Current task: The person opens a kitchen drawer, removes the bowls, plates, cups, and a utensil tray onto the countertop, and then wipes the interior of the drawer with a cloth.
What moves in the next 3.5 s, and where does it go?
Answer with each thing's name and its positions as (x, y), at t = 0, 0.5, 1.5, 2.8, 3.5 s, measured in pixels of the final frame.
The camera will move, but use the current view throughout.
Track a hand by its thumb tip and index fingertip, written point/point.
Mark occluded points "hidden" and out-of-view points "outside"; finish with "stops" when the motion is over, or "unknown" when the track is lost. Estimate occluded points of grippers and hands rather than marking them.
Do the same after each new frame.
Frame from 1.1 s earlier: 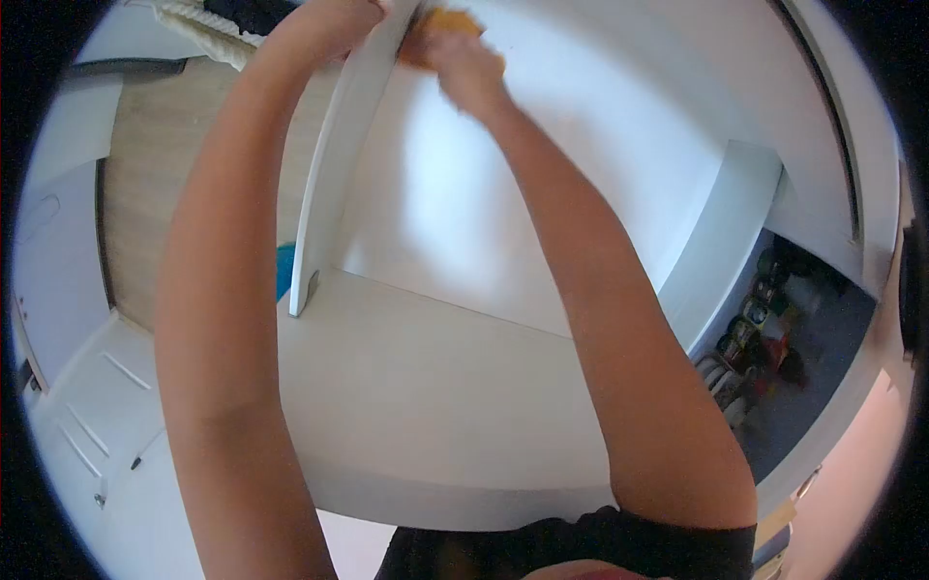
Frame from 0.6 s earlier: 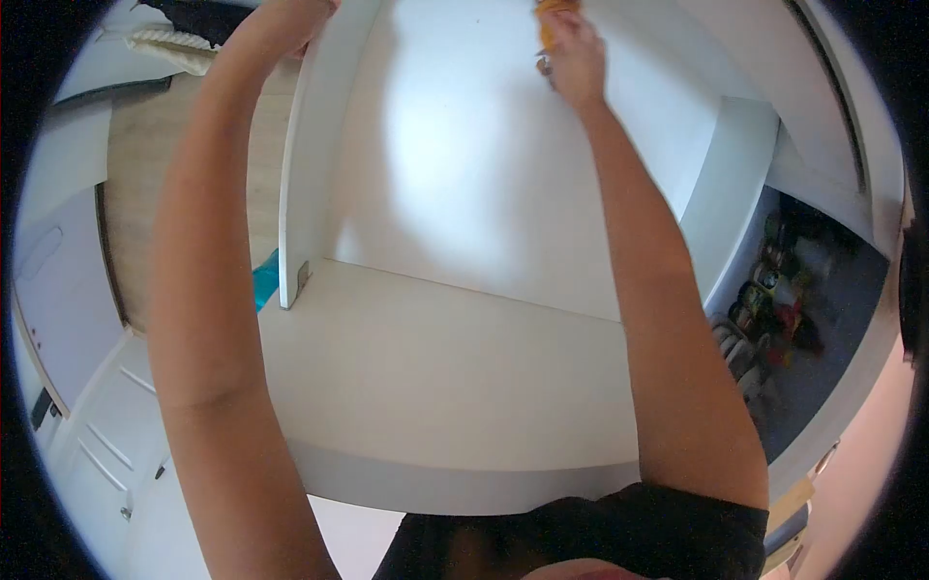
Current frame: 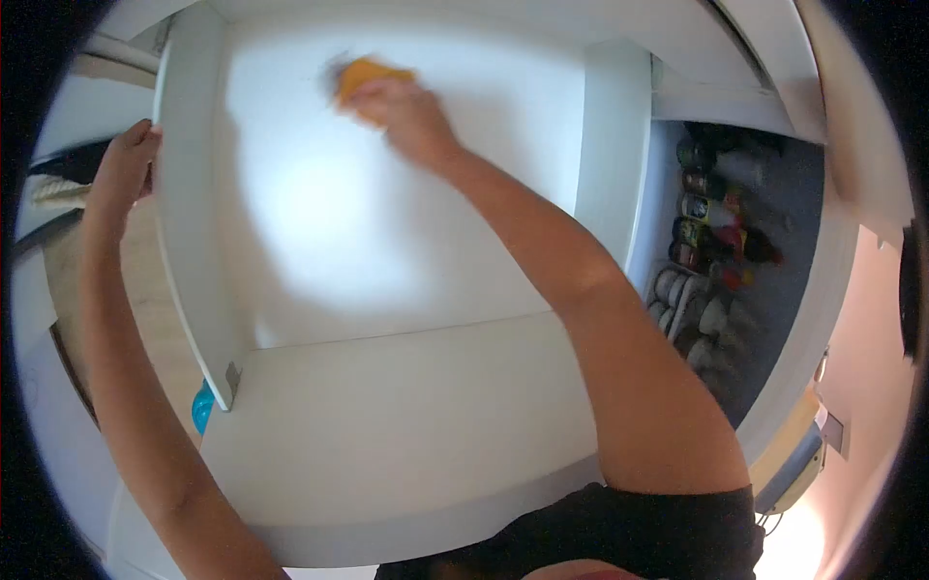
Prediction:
orange and grey cleaning cloth: (366, 84) (567, 73) (594, 157) hidden (365, 154)
left hand: (156, 129)/(164, 140) (158, 124)/(161, 129) (156, 119)/(165, 114) unknown
right hand: (379, 113)/(350, 97) (563, 90)/(563, 67) (581, 189)/(584, 175) unknown

